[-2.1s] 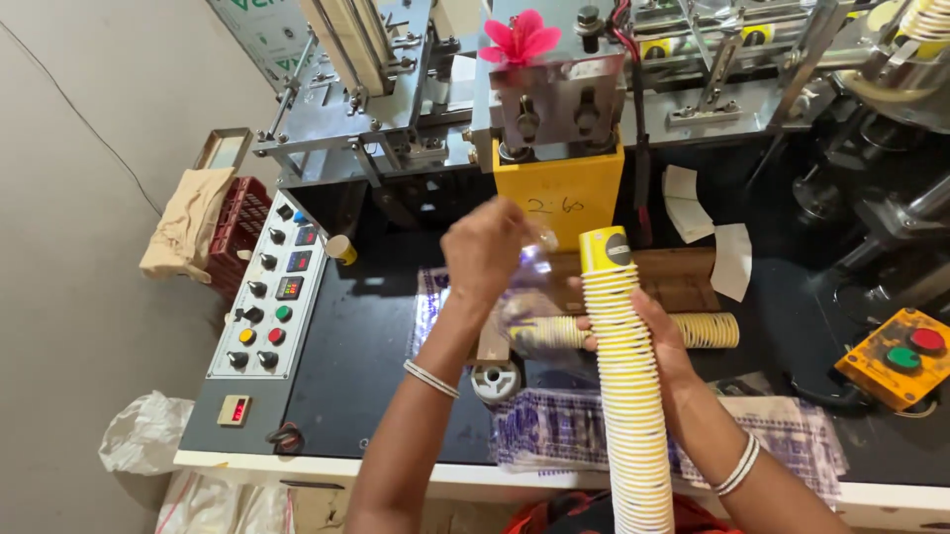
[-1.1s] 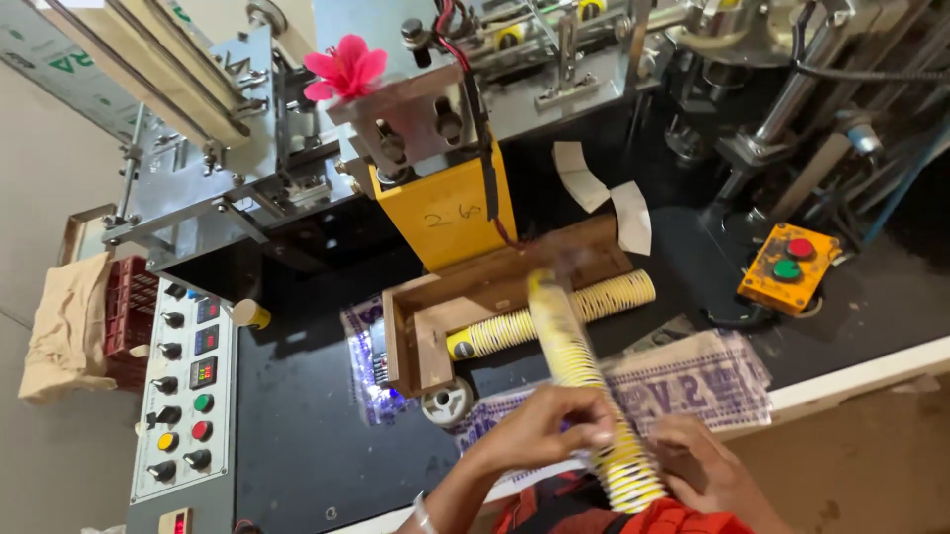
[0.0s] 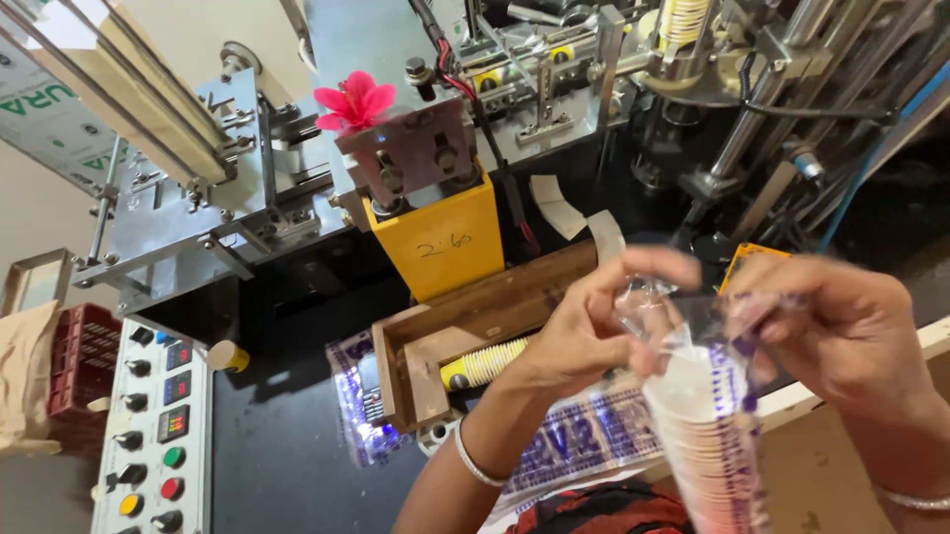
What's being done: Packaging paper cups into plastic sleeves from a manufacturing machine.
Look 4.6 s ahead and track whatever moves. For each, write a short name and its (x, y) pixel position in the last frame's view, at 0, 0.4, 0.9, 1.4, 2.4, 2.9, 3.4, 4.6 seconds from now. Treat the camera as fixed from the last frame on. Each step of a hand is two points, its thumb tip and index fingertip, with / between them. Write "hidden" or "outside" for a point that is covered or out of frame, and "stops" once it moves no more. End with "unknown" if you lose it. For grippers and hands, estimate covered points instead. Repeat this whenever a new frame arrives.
long stack of yellow paper cups: (710, 445) (687, 319) (768, 326) (686, 291) (672, 398) (707, 382) (729, 373) (704, 376)
clear plastic sleeve with purple print: (715, 423) (707, 322) (783, 322) (696, 282) (684, 385) (678, 426) (735, 378) (708, 381)
left hand: (645, 341)/(661, 280) (649, 273)/(648, 261) (748, 393)/(733, 422) (656, 207)/(675, 256) (691, 345)/(689, 335) (660, 370)/(674, 356) (425, 372)/(422, 373) (373, 405)/(343, 401)
right hand: (767, 327)/(756, 309) (820, 338)/(771, 296) (872, 310)/(845, 287) (796, 244)/(780, 218) (662, 411)/(676, 338) unknown

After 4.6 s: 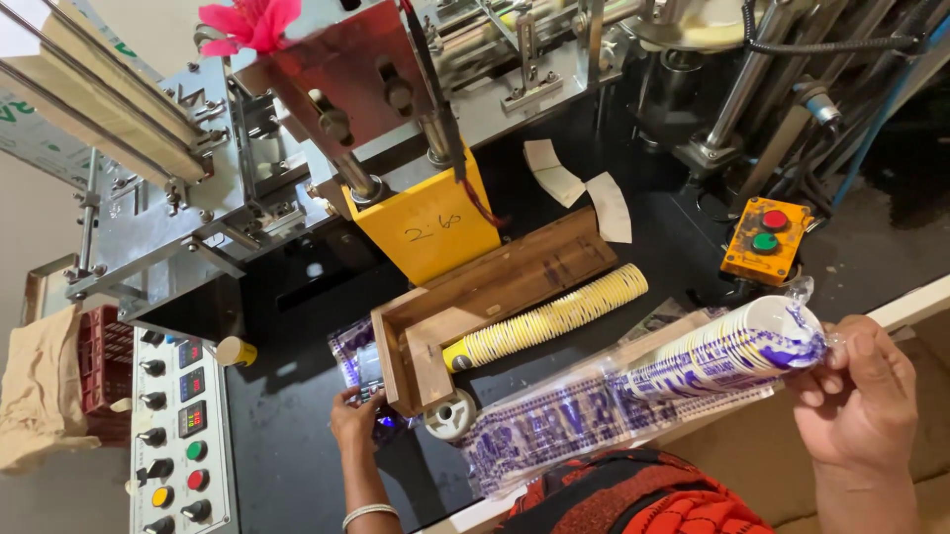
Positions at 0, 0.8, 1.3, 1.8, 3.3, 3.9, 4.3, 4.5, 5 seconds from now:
long stack of yellow paper cups: (720, 353) (642, 333) (572, 353) (572, 353) (598, 350) (344, 447) (359, 478) stops
clear plastic sleeve with purple print: (724, 359) (647, 338) (575, 352) (575, 352) (600, 349) (344, 447) (359, 478) stops
long stack of yellow paper cups: (546, 320) (546, 320) (554, 325) (570, 281) (483, 291) (483, 291) (483, 291) (483, 291) (494, 286)
left hand: (384, 393)/(354, 390) (542, 412)/(504, 324) (487, 358)/(478, 325) (488, 342)/(488, 309) (573, 387)/(576, 341) (385, 479)/(351, 469) (450, 413)/(431, 397) (519, 337)/(513, 313) (554, 292)/(569, 253)
right hand: (869, 346)/(847, 380) (797, 295)/(777, 326) (684, 279)/(694, 259) (676, 233)/(681, 221) (687, 283)/(704, 257) (628, 152)/(642, 112) (623, 167)/(624, 144) (608, 263)/(607, 230) (587, 259)/(590, 245)

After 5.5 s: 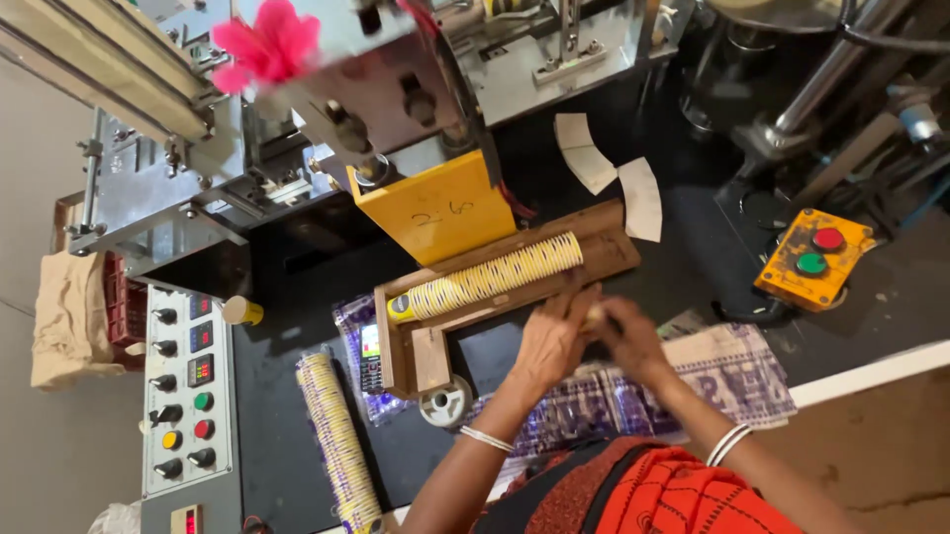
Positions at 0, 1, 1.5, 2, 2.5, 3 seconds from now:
short stack of yellow paper cups: (594, 316) (475, 332) (475, 332) (475, 332) (475, 332) hidden
clear plastic sleeve with purple print: hidden (669, 381) (659, 384) (615, 388) (613, 343) (540, 342)
left hand: (591, 331)/(590, 285) (662, 387)/(650, 346) (658, 370)/(651, 352) (603, 368)/(602, 358) (591, 356)/(592, 355) (454, 312)/(449, 314)
right hand: (610, 313)/(616, 302) (689, 397)/(692, 394) (676, 379)/(697, 386) (621, 372)/(626, 370) (636, 335)/(639, 328) (567, 287)/(573, 248)

